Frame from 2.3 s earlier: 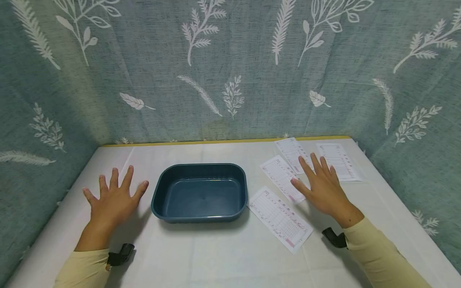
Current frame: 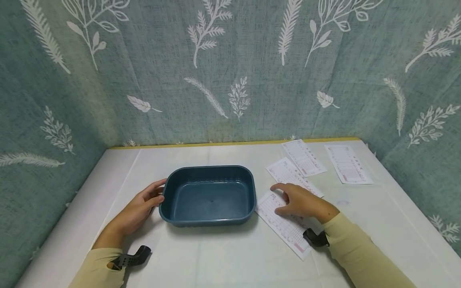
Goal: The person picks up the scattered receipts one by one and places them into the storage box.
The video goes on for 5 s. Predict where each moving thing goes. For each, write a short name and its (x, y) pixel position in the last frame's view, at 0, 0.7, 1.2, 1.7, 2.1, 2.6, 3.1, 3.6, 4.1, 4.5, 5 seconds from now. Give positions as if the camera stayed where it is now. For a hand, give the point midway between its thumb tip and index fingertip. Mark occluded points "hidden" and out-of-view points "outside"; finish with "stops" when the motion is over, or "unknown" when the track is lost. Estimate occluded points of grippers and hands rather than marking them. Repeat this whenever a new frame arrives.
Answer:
white paper receipt with red print: (285, 224) (284, 224) (284, 224) (285, 224) (286, 224) (286, 222) (287, 220) (289, 217) (288, 212) (288, 209) (288, 202)
right hand: (267, 200) (267, 201) (266, 202) (266, 203) (268, 200) (271, 196) (274, 193) (276, 198) (278, 198) (278, 195) (280, 187)

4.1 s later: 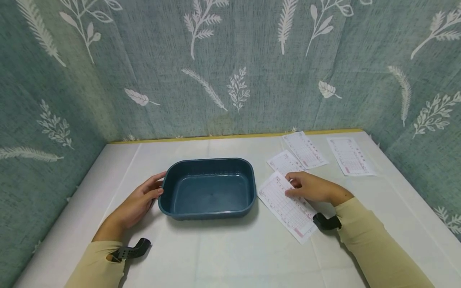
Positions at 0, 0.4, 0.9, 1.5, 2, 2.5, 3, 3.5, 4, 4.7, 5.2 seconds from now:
white paper receipt with red print: (288, 206) (288, 203) (288, 195) (286, 189) (284, 189) (281, 186) (277, 185) (258, 183) (236, 181) (218, 184) (215, 184)
right hand: (278, 192) (278, 188) (280, 180) (281, 173) (276, 171) (276, 173) (271, 174) (253, 173) (232, 171) (213, 174) (211, 173)

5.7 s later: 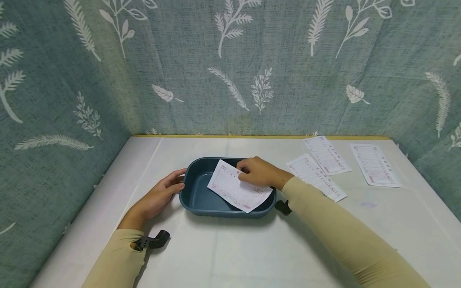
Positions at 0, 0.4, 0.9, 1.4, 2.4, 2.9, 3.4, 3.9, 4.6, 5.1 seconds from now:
right hand: (234, 176) (231, 175) (232, 178) (232, 179) (265, 167) (285, 167) (299, 166) (306, 169) stops

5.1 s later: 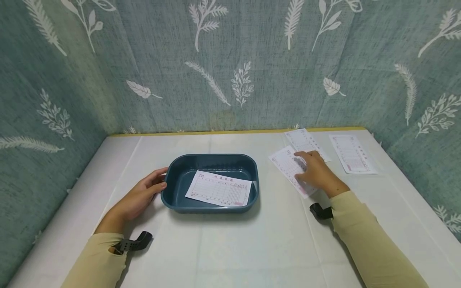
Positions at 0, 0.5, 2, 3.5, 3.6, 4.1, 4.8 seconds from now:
white paper receipt with red print: (292, 171) (291, 170) (287, 162) (268, 161) (266, 162) (255, 172) (241, 188)
right hand: (289, 164) (289, 163) (295, 145) (276, 146) (274, 147) (262, 157) (245, 173)

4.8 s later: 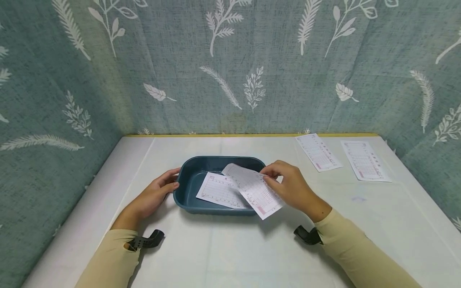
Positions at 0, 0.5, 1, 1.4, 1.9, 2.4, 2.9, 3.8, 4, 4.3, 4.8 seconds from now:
white paper receipt with red print: (254, 190) (243, 186) (230, 184) (228, 186) (228, 192) stops
right hand: (256, 176) (244, 173) (232, 171) (229, 173) (228, 179) (228, 184) (229, 186) (230, 173) (235, 167) (247, 159) (262, 151)

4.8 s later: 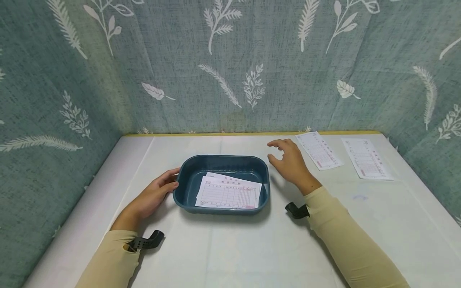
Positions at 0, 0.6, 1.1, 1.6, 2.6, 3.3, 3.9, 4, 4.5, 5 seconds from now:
white paper receipt with red print: (319, 150) (319, 150) (319, 150) (319, 150) (316, 147) (319, 149) (310, 150) (311, 150) (308, 150) (306, 149)
right hand: (262, 150) (282, 146) (296, 146) (307, 147) (311, 157) (319, 153) (315, 152) (313, 153) (309, 155) (308, 155)

